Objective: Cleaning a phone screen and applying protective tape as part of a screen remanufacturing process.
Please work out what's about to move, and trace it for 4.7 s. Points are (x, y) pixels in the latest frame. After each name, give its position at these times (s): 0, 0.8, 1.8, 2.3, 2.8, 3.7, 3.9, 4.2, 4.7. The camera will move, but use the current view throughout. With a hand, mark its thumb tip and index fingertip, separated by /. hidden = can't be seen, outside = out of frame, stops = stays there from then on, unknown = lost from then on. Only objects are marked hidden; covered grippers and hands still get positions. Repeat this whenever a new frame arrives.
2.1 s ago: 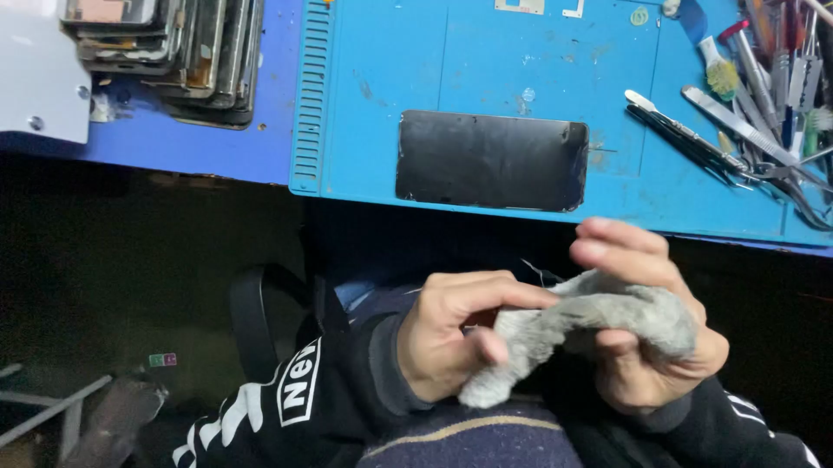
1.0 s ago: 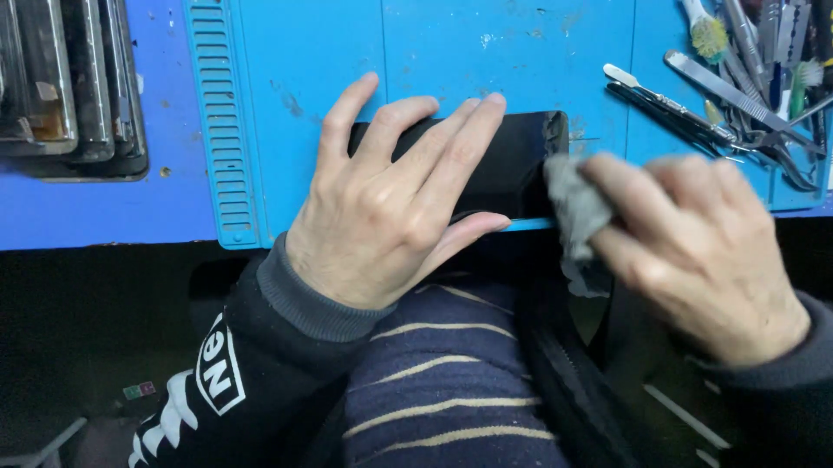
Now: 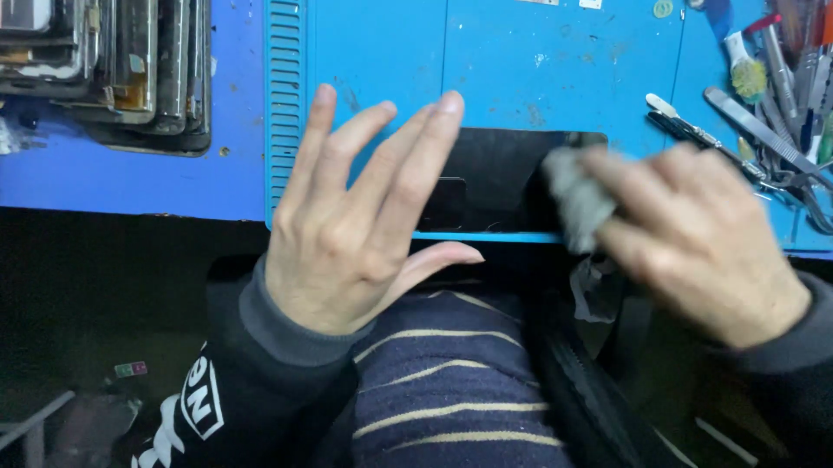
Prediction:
black phone screen panel: (501, 179) (476, 182) (472, 186) (481, 178) (491, 192) (519, 187) (545, 173) (534, 182) (538, 182)
gray cleaning cloth: (578, 198) (524, 168) (449, 220) (443, 212) (595, 183) (549, 168) (422, 200) (607, 180) (600, 206)
left hand: (475, 266)/(459, 112) (454, 255)/(411, 113) (437, 233)/(408, 127) (415, 185)/(411, 123) (470, 256)/(406, 118) (456, 254)/(437, 118) (433, 209)/(431, 115) (467, 246)/(441, 109) (461, 239)/(454, 104)
right hand: (624, 229)/(605, 207) (563, 201)/(541, 172) (497, 252)/(492, 227) (494, 241)/(486, 219) (625, 216)/(607, 184) (573, 221)/(575, 192) (459, 242)/(455, 210) (623, 234)/(620, 202) (601, 268)/(589, 238)

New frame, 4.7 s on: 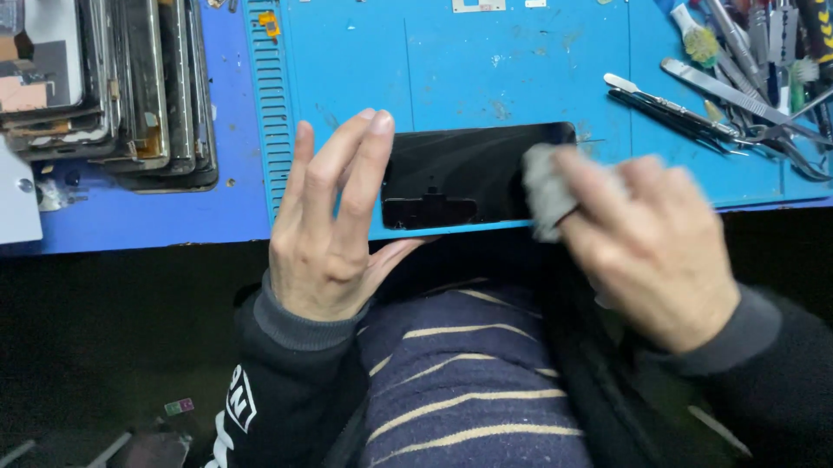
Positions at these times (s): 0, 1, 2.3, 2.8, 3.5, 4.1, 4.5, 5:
black phone screen panel: (479, 177) (459, 190) (433, 193) (433, 193) (444, 202) (443, 200) (446, 201) (456, 195)
gray cleaning cloth: (549, 191) (439, 233) (397, 240) (401, 247) (399, 200) (440, 241) (508, 177) (551, 179)
left hand: (430, 239)/(381, 123) (408, 244)/(353, 138) (355, 217)/(338, 168) (382, 229)/(344, 163) (418, 259)/(337, 151) (416, 260)/(330, 167) (422, 257)/(342, 156) (418, 257)/(354, 152)
right hand: (560, 248)/(545, 222) (476, 274)/(470, 250) (433, 262)/(414, 241) (440, 267)/(441, 252) (441, 231)/(442, 211) (482, 269)/(469, 254) (538, 199)/(535, 186) (583, 216)/(581, 200)

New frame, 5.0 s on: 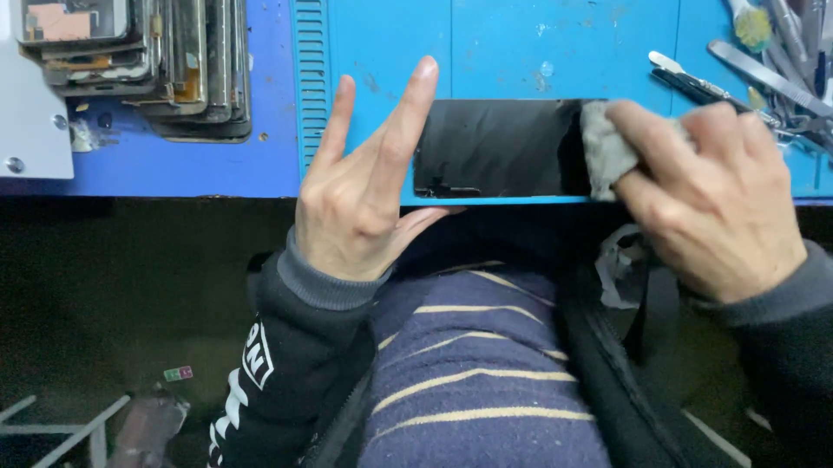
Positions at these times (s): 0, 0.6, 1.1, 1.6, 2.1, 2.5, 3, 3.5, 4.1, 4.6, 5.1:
black phone screen panel: (513, 148) (511, 151) (508, 155) (518, 153) (523, 148) (515, 149) (506, 159) (511, 160) (513, 172) (527, 172) (531, 171)
gray cleaning cloth: (605, 149) (517, 202) (489, 204) (454, 197) (453, 178) (437, 172) (428, 169) (440, 159) (549, 155) (618, 186) (620, 224)
left hand: (460, 217)/(420, 85) (464, 221)/(416, 85) (451, 220)/(412, 86) (418, 194)/(418, 92) (441, 194)/(422, 98) (459, 225)/(412, 106) (461, 228)/(405, 107) (460, 217)/(420, 107) (471, 225)/(421, 101) (462, 223)/(428, 99) (472, 222)/(424, 100)
right hand: (638, 189)/(636, 174) (555, 248)/(551, 222) (527, 252)/(519, 226) (485, 246)/(477, 212) (490, 227)/(495, 208) (466, 222)/(473, 202) (468, 211)/(476, 191) (474, 198)/(485, 181) (567, 200)/(565, 178) (632, 236)/(628, 210) (644, 267)/(640, 248)

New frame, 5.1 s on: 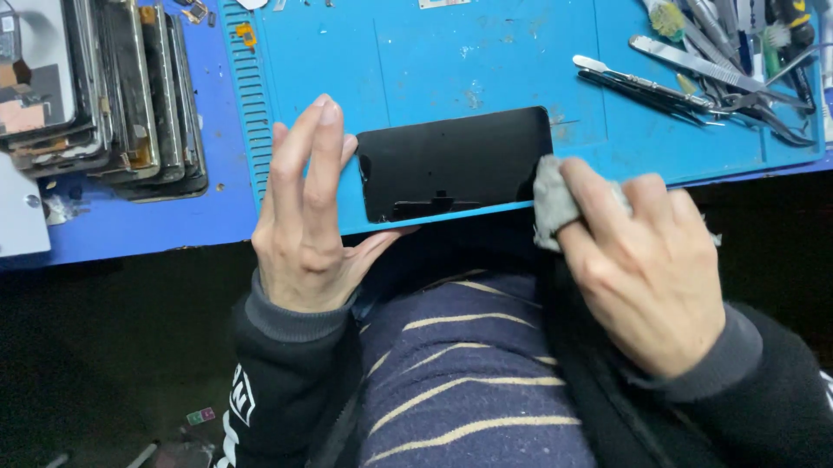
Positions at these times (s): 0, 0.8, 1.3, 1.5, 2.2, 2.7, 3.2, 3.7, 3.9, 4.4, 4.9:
black phone screen panel: (457, 164) (450, 159) (449, 163) (443, 167) (416, 182) (386, 179) (372, 182) (372, 182) (366, 189) (420, 163) (452, 153)
gray cleaning cloth: (554, 202) (555, 194) (546, 129) (545, 176) (451, 153) (490, 149) (578, 156) (540, 194) (554, 187) (575, 169) (555, 134)
left hand: (420, 220)/(332, 113) (414, 218)/(329, 108) (410, 223)/(333, 117) (417, 231)/(327, 118) (411, 241)/(314, 139) (416, 240)/(326, 137) (358, 253)/(172, 183) (355, 257)/(238, 202) (357, 266)/(191, 209) (393, 259)/(242, 188) (420, 250)/(322, 180)
right hand: (581, 240)/(577, 222) (576, 228)/(568, 206) (565, 164)/(562, 148) (559, 210)/(556, 193) (474, 192)/(471, 164) (513, 183)/(509, 165) (597, 190)/(569, 160) (550, 232)/(525, 197) (561, 231)/(546, 203) (573, 210)/(558, 180) (528, 174)/(565, 172)

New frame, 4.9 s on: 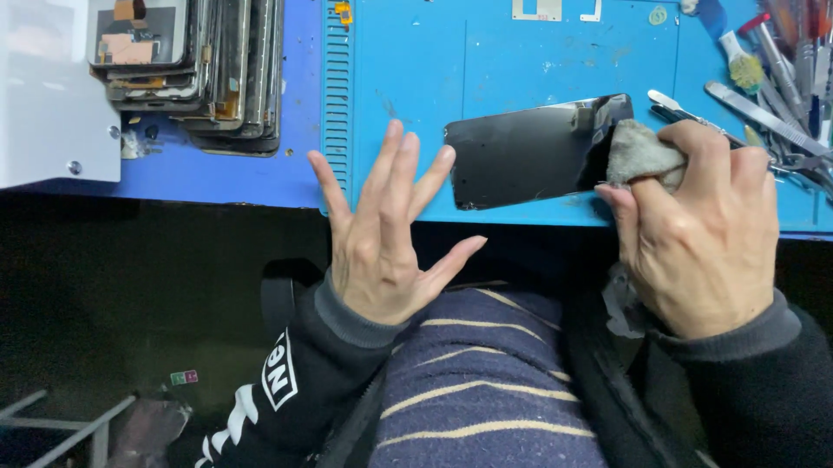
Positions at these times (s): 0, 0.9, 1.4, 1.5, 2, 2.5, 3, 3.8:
gray cleaning cloth: (640, 153) (656, 146) (604, 138) (500, 163) (471, 196) (463, 154) (612, 179) (488, 188)
left hand: (477, 244)/(414, 154) (443, 222)/(431, 175) (447, 216)/(426, 175) (445, 221)/(428, 171) (443, 207)/(413, 160) (426, 210)/(415, 162) (431, 222)/(432, 157) (437, 210)/(434, 156)
right hand: (604, 188)/(641, 192) (610, 179)/(641, 190) (570, 175)/(598, 183) (492, 199)/(520, 199) (454, 235)/(482, 225) (456, 206)/(484, 201) (585, 224)/(608, 221) (490, 229)/(524, 224)

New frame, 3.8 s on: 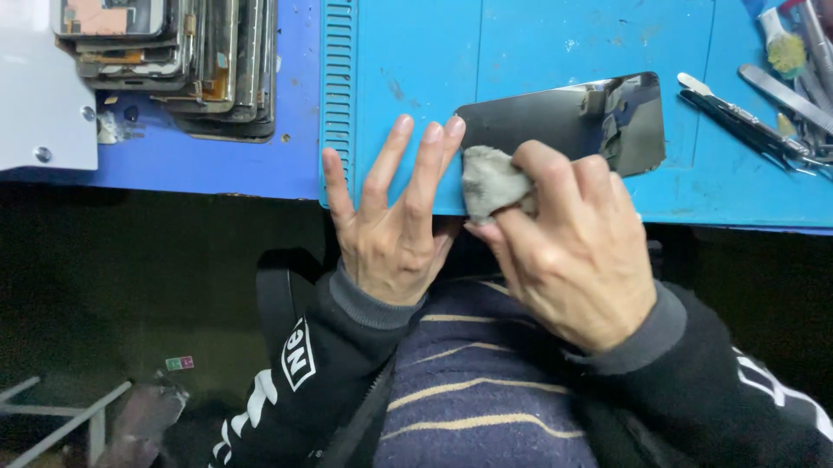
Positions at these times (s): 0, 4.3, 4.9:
black phone screen panel: (564, 134) (498, 181) (498, 181)
gray cleaning cloth: (495, 182) outside outside
left hand: (439, 204)/(440, 149) (502, 359)/(510, 300) (487, 278)/(471, 176)

